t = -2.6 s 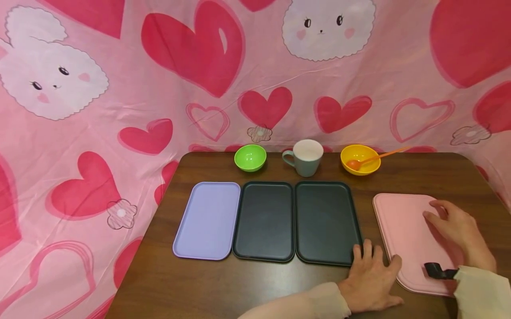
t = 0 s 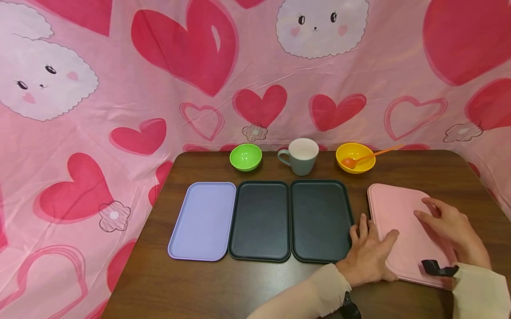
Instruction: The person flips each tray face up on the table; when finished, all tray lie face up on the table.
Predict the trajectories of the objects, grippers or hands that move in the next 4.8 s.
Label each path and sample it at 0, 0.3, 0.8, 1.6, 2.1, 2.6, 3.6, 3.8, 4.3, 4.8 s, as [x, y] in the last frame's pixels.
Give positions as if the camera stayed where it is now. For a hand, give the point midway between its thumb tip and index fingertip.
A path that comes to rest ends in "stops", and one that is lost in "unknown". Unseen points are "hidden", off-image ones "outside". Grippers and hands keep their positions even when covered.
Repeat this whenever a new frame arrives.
pink plastic tray: [410, 234] [409, 231] [409, 230] [407, 230] [405, 227] stops
left hand: [403, 260] [400, 253] [398, 250] [394, 248] [392, 246] [394, 246] [402, 247] [405, 248] [411, 251] [417, 254]
right hand: [426, 206] [426, 207] [425, 208] [423, 209] [420, 210] [414, 210] [409, 212] [409, 212] [409, 210] [412, 209]

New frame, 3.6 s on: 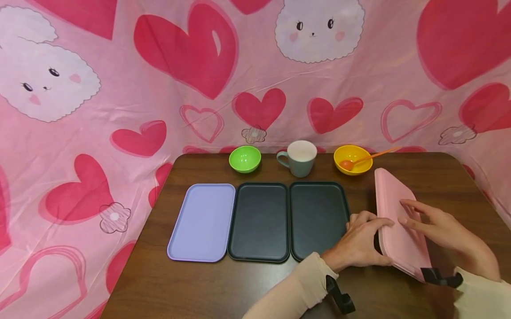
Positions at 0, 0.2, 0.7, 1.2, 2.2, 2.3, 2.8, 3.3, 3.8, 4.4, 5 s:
left hand: [399, 247] [401, 248] [407, 250] [412, 253] [425, 259] [427, 260] [435, 266] [444, 272] [446, 276] [448, 276] [416, 246]
right hand: [405, 212] [405, 213] [405, 211] [408, 210] [417, 214] [418, 214] [419, 216] [423, 220] [424, 219] [430, 218] [434, 219]

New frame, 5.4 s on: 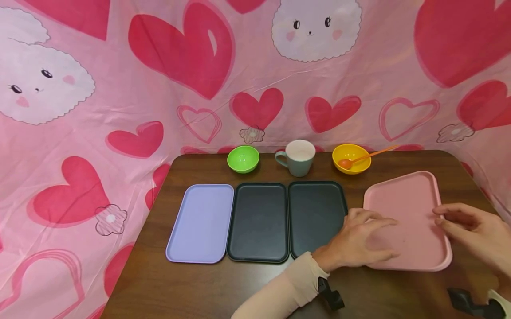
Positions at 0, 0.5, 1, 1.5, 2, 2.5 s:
left hand: [401, 241] [379, 242] [376, 247] [378, 252] [382, 254] [380, 258]
right hand: [439, 219] [449, 219] [454, 221] [463, 225] [463, 229] [464, 231]

